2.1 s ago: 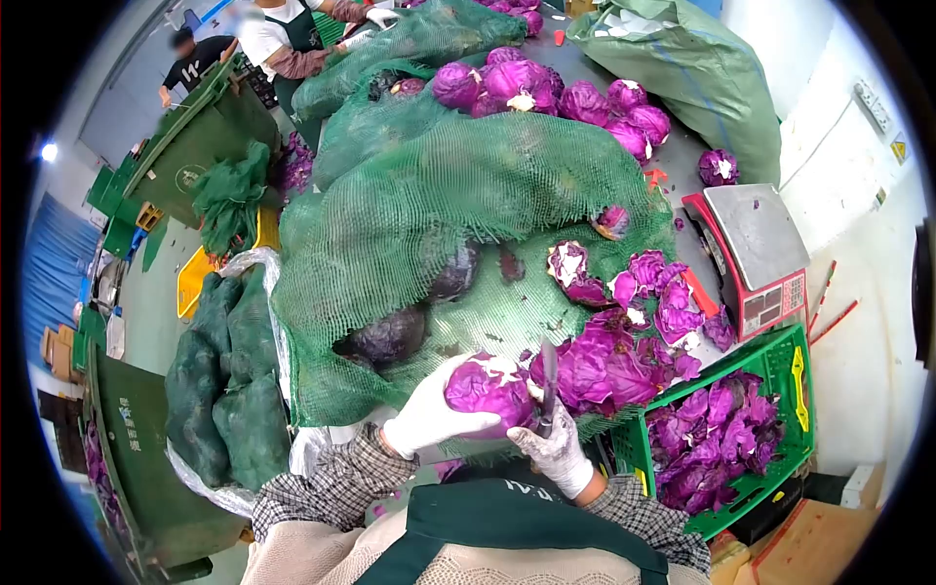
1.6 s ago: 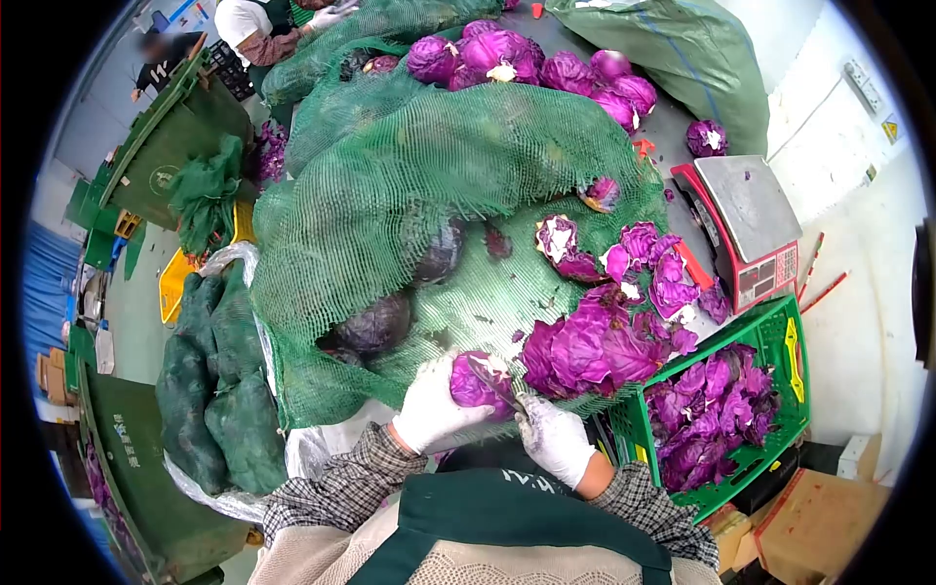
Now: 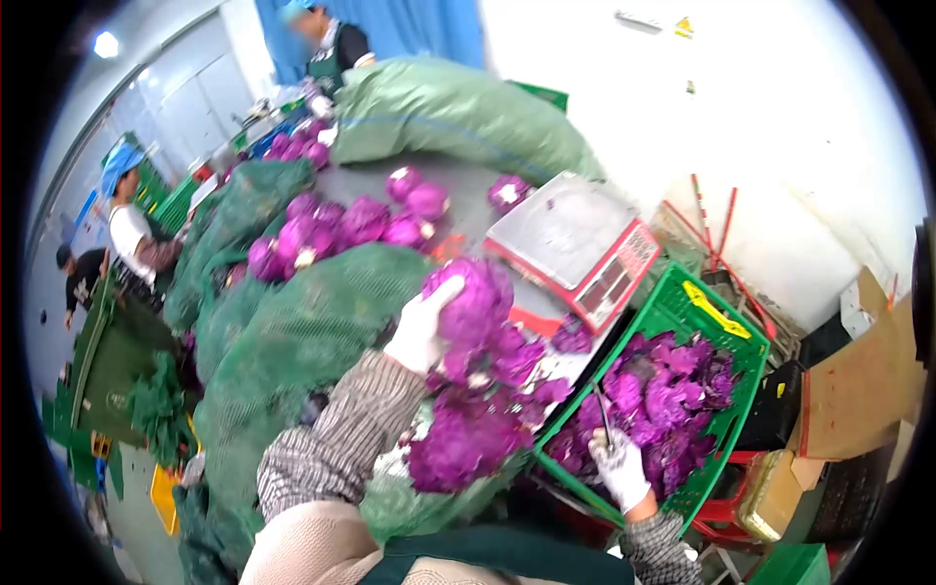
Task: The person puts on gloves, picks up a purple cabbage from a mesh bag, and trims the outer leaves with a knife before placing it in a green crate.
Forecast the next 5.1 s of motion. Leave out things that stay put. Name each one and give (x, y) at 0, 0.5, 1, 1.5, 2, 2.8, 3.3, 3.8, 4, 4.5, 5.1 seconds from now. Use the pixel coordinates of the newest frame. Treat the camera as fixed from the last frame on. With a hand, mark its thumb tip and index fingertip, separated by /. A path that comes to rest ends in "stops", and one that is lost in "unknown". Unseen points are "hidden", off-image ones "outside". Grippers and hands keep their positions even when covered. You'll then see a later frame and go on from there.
bright purple trimmed cabbage: (469, 300) (573, 216) (547, 217) (547, 217) (547, 217) (547, 217) (547, 217) (547, 217) (538, 199) (342, 177) (300, 212)
small knife: (604, 417) (639, 428) (542, 399) (528, 409) (656, 378) (612, 350) (729, 364) (704, 344) (637, 336) (560, 318) (434, 335)
bunch of loose purple cabbage leaves: (465, 439) (465, 439) (465, 439) (471, 434) (625, 458) (625, 458) (625, 458) hidden hidden hidden hidden
left hand: (464, 307)/(456, 274) (575, 192)/(552, 188) (398, 379)/(387, 364) (445, 449)/(432, 430) (392, 406)/(375, 395) (486, 358)/(472, 353) (511, 343)/(490, 333) (564, 246)/(536, 184) (557, 212)/(513, 174) (358, 182)/(329, 160) (245, 352)/(226, 336)
right hand: (600, 445)/(598, 438) (627, 455)/(626, 448) (529, 424)/(532, 418) (512, 426)/(520, 423) (647, 408)/(653, 391) (602, 385)/(612, 377) (713, 390)/(718, 377) (689, 372)/(691, 360) (627, 366)/(626, 349) (558, 348)/(552, 339) (428, 364)/(425, 339)

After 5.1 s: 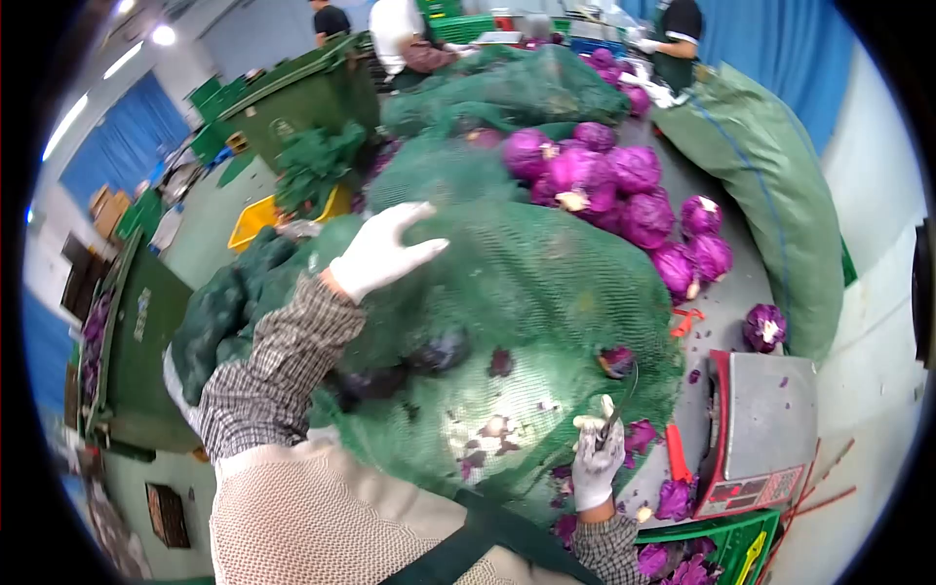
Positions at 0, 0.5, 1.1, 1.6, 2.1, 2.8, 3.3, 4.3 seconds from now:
small knife: (617, 409) (512, 437) (490, 490) (516, 456) (564, 487) (531, 493) (550, 495) (560, 480)
dark purple cabbage with outer leaves: (439, 351) (439, 351) (441, 366) (453, 437) (502, 475) (522, 473) (534, 475) (490, 465)
left hand: (438, 249)/(430, 211) (400, 321)/(387, 301) (449, 445)/(455, 397) (429, 485)/(461, 421) (475, 519)/(500, 448) (507, 513)/(529, 446) (522, 514)/(545, 445) (466, 503)/(473, 425)
right hand: (585, 425)/(607, 402) (501, 451)/(514, 428) (459, 535)/(471, 503) (479, 486)/(491, 465) (528, 513)/(546, 489) (514, 536)/(528, 523) (540, 519)/(555, 506) (539, 505)/(538, 500)

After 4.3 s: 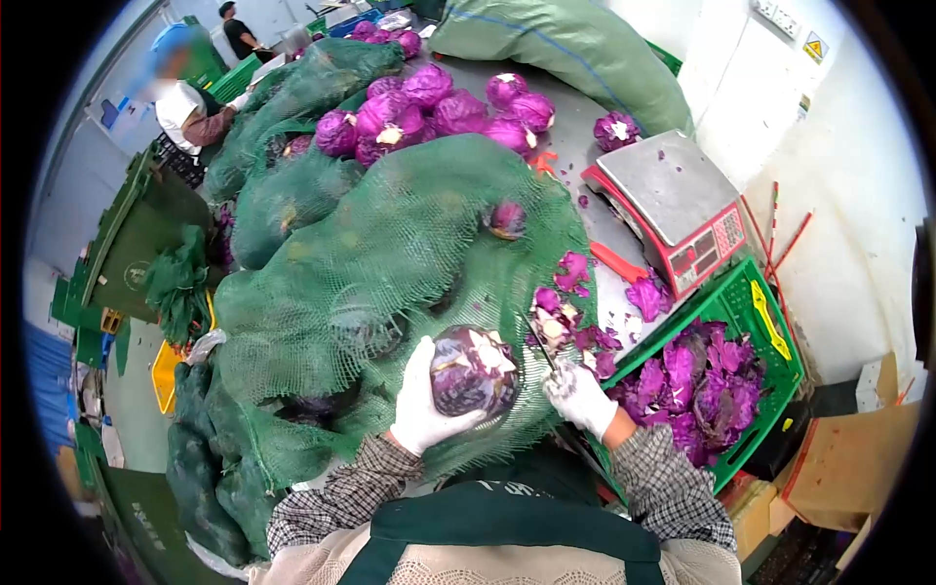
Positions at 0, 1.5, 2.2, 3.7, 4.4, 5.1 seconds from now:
small knife: (540, 347) (492, 341) (542, 354) (459, 381) hidden hidden
dark purple cabbage with outer leaves: (472, 373) (460, 382) (424, 411) (435, 422) (420, 409) (416, 411)
large purple cabbage leaf: hidden hidden (501, 381) (529, 372) hidden hidden
left hand: (480, 415)/(427, 342) (487, 416)/(439, 349) (430, 454)/(377, 384) (448, 468)/(400, 389) (435, 446)/(380, 371) (377, 399)/(412, 390)
right hand: (543, 379)/(539, 378) (502, 365)/(492, 345) (538, 384)/(543, 361) (464, 392)/(472, 379) (454, 417)/(471, 379) (652, 391)/(652, 377)

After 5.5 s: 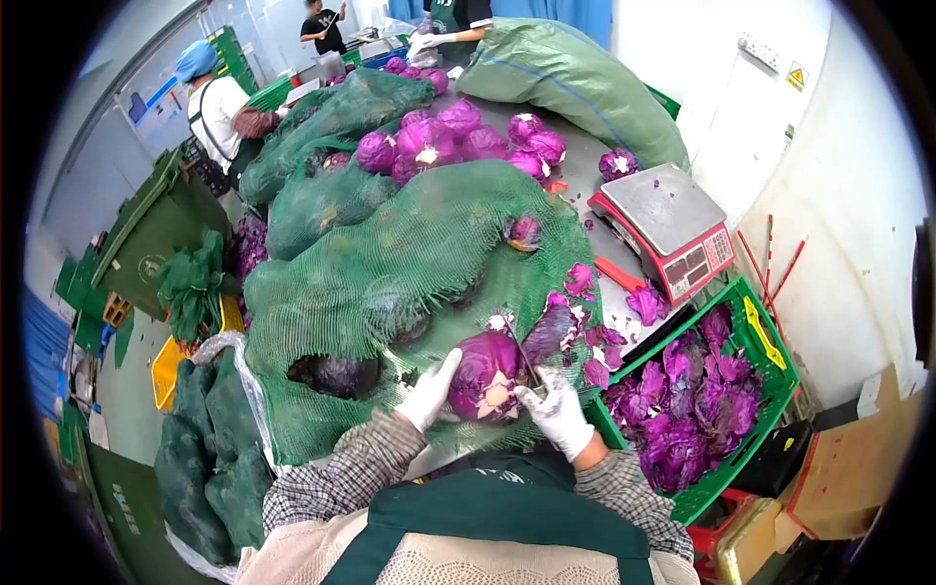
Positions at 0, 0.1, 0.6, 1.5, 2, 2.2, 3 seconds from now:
small knife: (525, 361) (518, 357) (548, 324) (636, 345) (535, 346) (556, 326) (528, 366)
dark purple cabbage with outer leaves: (484, 376) (491, 364) (493, 366) (496, 360) (504, 348) (504, 352) (487, 352)
dusky purple outer cabbage leaf: (548, 332) (548, 332) (529, 325) hidden hidden hidden hidden
left hand: (468, 356)/(463, 354) (505, 399)/(466, 328) (503, 408)/(461, 332) (490, 400)/(480, 306) (519, 387)/(481, 312) (517, 393)/(475, 319) (494, 394)/(454, 322)
right hand: (523, 391)/(538, 362) (514, 384)/(527, 354) (543, 350)/(542, 338) (638, 359)/(637, 345) (529, 363)/(535, 342) (551, 342)/(552, 336) (514, 376)/(527, 346)

